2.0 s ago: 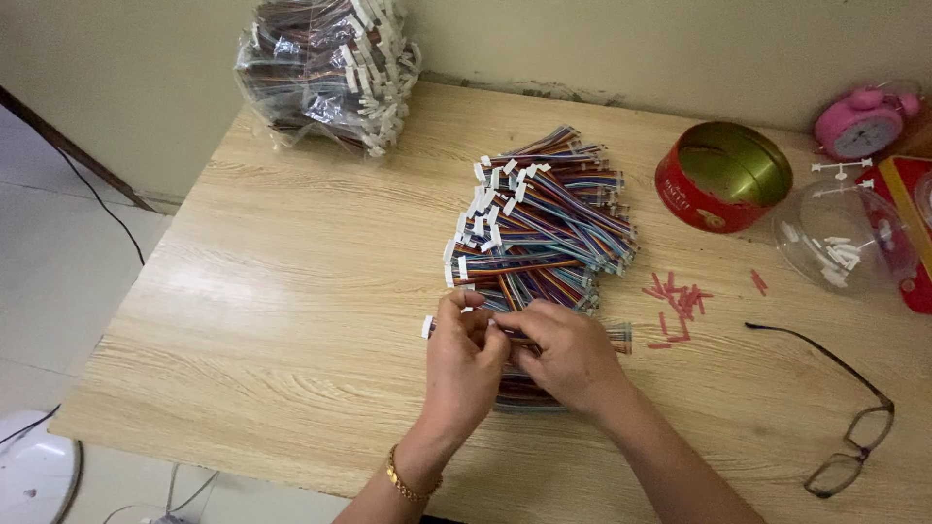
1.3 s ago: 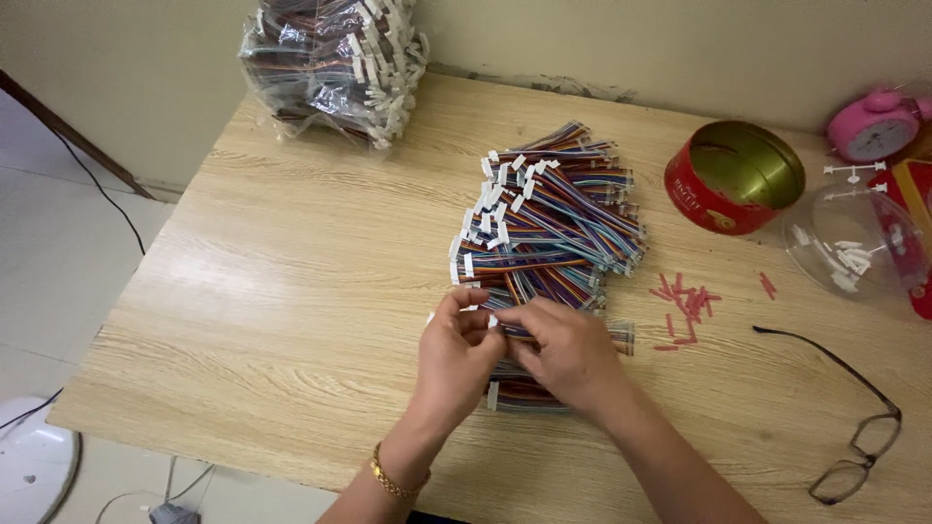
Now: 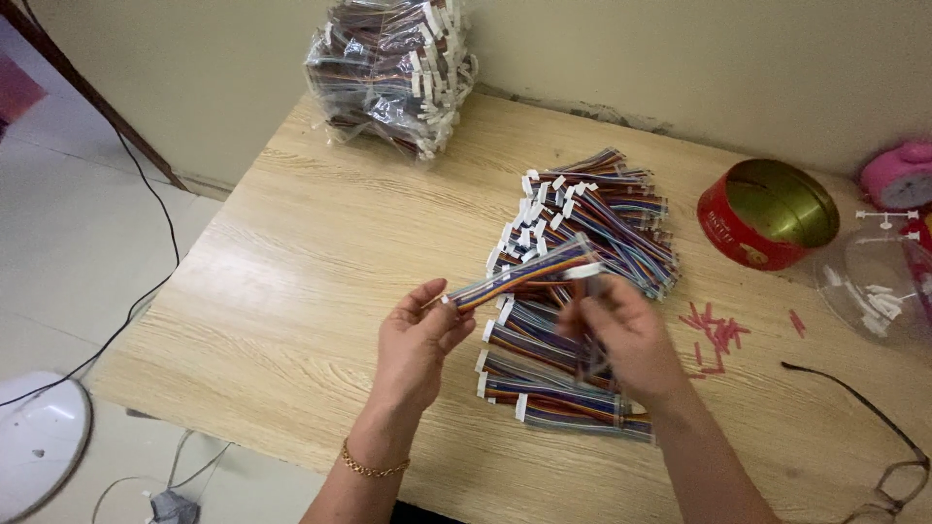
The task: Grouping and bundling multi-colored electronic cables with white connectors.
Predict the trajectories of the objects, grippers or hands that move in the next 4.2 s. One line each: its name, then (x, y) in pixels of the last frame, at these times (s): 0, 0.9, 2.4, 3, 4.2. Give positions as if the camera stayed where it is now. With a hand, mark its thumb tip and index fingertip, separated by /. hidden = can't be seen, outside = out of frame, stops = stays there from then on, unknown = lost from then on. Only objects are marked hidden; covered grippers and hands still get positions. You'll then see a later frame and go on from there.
multi-colored ribbon cable with white connector: (521, 272) (580, 333) (375, 254) stops
multi-colored ribbon cable with wide white connector: (590, 323) (612, 344) (643, 367) (738, 366) (741, 370)
multi-colored ribbon cable with white connector: hidden hidden (555, 376) (569, 357) (542, 312)
left hand: (450, 302)/(443, 285) (514, 336)/(517, 320) (329, 278)/(316, 261) (505, 341)/(494, 325) (474, 334)/(473, 318)
right hand: (588, 300)/(573, 288) (541, 336)/(566, 343) (598, 372)/(608, 352) (697, 350)/(708, 352) (717, 367)/(717, 344)

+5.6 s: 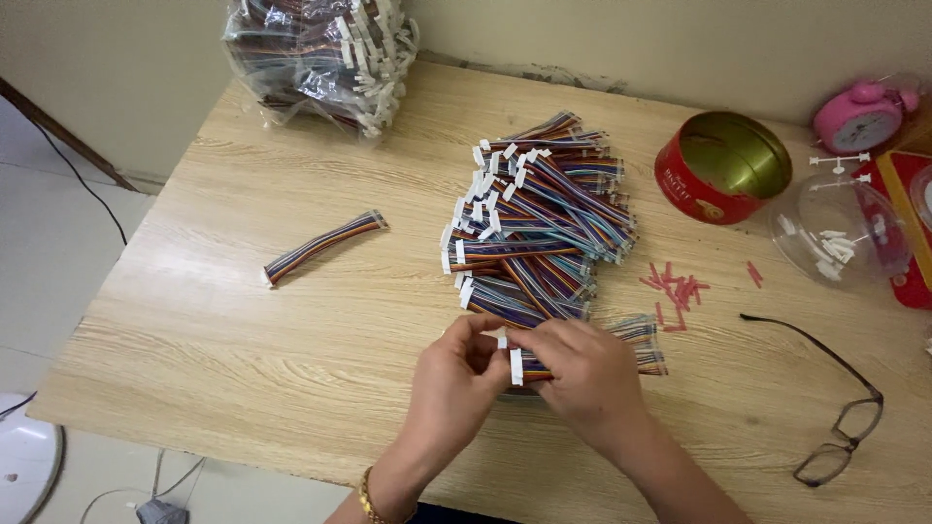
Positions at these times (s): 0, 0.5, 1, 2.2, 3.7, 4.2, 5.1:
left hand: (504, 352)/(501, 327) (502, 350)/(489, 315) (502, 350)/(488, 317) (497, 344)/(480, 316) (501, 349)/(486, 309) (505, 351)/(489, 316) (507, 349)/(508, 332)

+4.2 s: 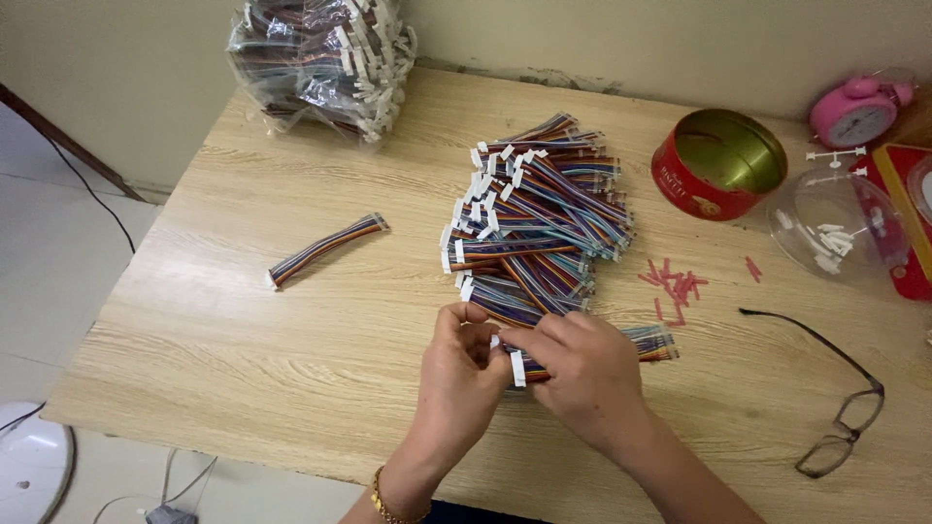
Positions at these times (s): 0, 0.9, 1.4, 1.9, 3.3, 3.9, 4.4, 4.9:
multi-colored ribbon cable with wide white connector: (571, 361) (572, 357) (570, 358) (586, 355) (584, 360) (585, 357) (629, 354) (572, 369)
multi-colored ribbon cable with white connector: (568, 339) (566, 343) (563, 329) (560, 328) (563, 351) (535, 350) (328, 249) (320, 245)
left hand: (501, 350)/(485, 317) (503, 349)/(505, 332) (495, 340)/(496, 326) (501, 355)/(506, 337) (499, 352)/(507, 339) (490, 344)/(498, 330) (265, 278)/(260, 268) (473, 375)/(468, 348)
right hand: (531, 373)/(506, 332) (516, 377)/(512, 335) (519, 391)/(534, 334) (527, 352)/(548, 352) (526, 354)/(543, 362) (539, 348)/(550, 354) (579, 366)/(594, 354) (544, 381)/(536, 355)

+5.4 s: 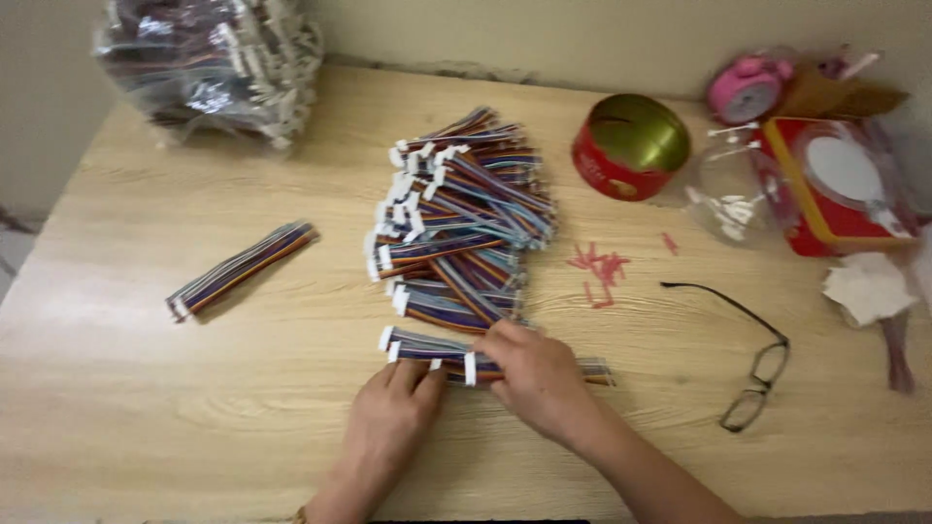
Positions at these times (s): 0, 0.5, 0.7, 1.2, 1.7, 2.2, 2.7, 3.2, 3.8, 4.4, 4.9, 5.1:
multi-colored ribbon cable with wide white connector: (524, 371) (548, 351) (543, 354) (513, 348) (508, 351) (619, 300) (606, 293) (643, 300) (610, 291) (507, 350) (493, 367) (495, 366)
multi-colored ribbon cable with white connector: (488, 374) (486, 349) (477, 348) (479, 338) (482, 333) (457, 330) (462, 329) (466, 329) (476, 325) (479, 334) (483, 348) (484, 349)
left hand: (433, 395)/(437, 373) (444, 363)/(444, 342) (430, 351)/(441, 350) (432, 345)/(437, 333) (433, 341)/(427, 333) (388, 352)/(393, 342) (398, 353)/(401, 343) (401, 354)/(405, 346) (406, 348)/(412, 341) (422, 352)/(428, 346) (435, 362)/(440, 347) (440, 361)/(443, 346)
right hand: (490, 376)/(478, 344) (515, 368)/(493, 335) (509, 372)/(488, 348) (480, 360)/(465, 341) (487, 359)/(466, 340) (581, 295)/(598, 292) (579, 292)/(592, 282) (604, 296)/(614, 283) (582, 281)/(573, 259) (468, 348)/(457, 344) (464, 371)/(432, 312) (458, 379)/(434, 320)

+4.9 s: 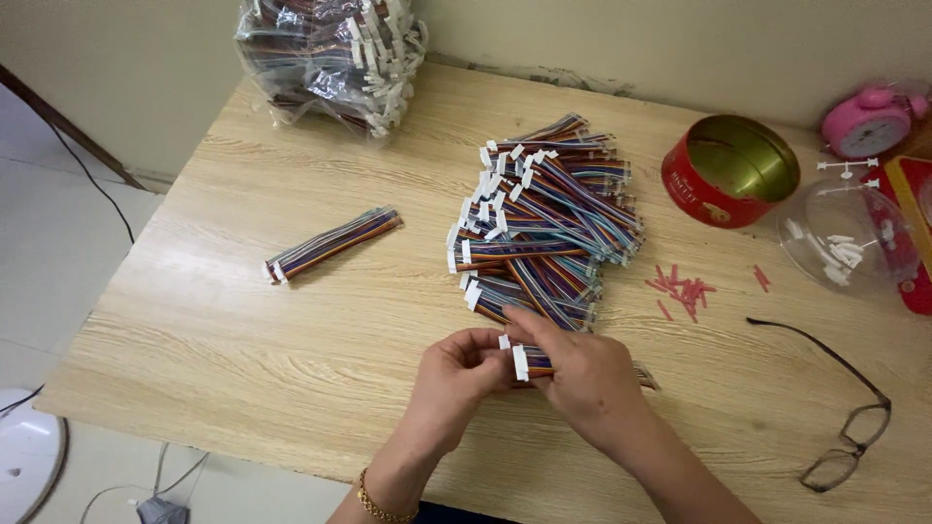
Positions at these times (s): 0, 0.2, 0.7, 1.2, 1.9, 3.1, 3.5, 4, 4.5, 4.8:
multi-colored ribbon cable with white connector: (553, 349) (553, 351) (568, 350) (577, 339) (573, 338) (565, 340) stops
right hand: (533, 368)/(512, 306) (526, 375)/(511, 315) (523, 378)/(511, 328) (548, 383)/(514, 335) (533, 389)/(517, 333) (531, 383)/(508, 331) (516, 376)/(512, 333) (519, 376)/(514, 331) (524, 387)/(512, 337) (522, 390)/(512, 341)

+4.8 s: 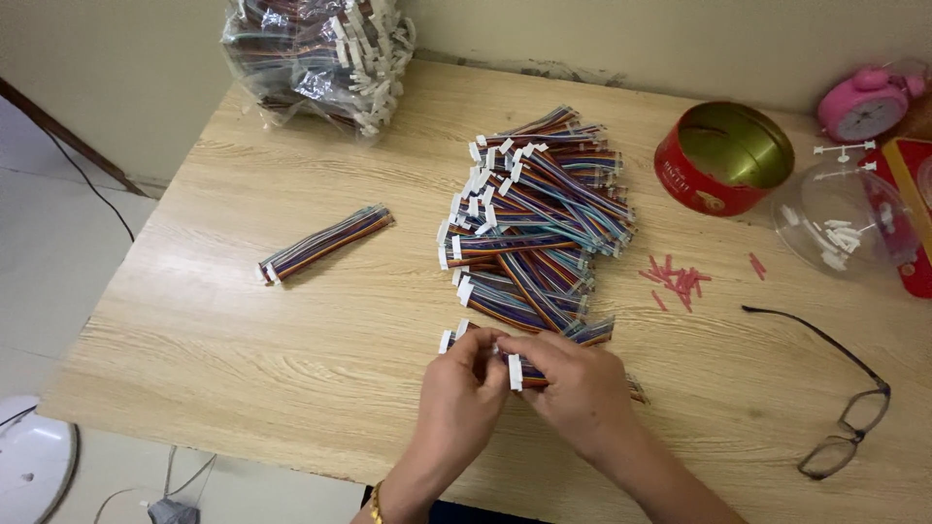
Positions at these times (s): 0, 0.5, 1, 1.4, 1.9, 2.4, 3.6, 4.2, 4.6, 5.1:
multi-colored ribbon cable with wide white connector: (562, 378) (562, 375) (569, 366) (565, 364) (575, 366) (584, 371) (583, 371) (649, 335) (684, 316) (683, 313)
multi-colored ribbon cable with white connector: (556, 339) (556, 340) (555, 346) (554, 342) (541, 345) (555, 358) (553, 359) (342, 239) (325, 237) (334, 240)
left hand: (500, 353)/(503, 341) (500, 353)/(506, 339) (494, 348)/(512, 338) (501, 350)/(510, 340) (496, 345)/(501, 333) (502, 365)/(512, 353) (488, 360)/(503, 348) (288, 262)/(293, 250) (267, 264)/(251, 255) (289, 268)/(282, 261)
right hand: (515, 389)/(504, 340) (517, 383)/(504, 335) (513, 376)/(507, 335) (511, 376)/(503, 334) (532, 362)/(544, 357) (524, 368)/(545, 365) (520, 372)/(540, 371) (605, 337)/(617, 330) (664, 317)/(675, 290) (664, 317)/(677, 295)

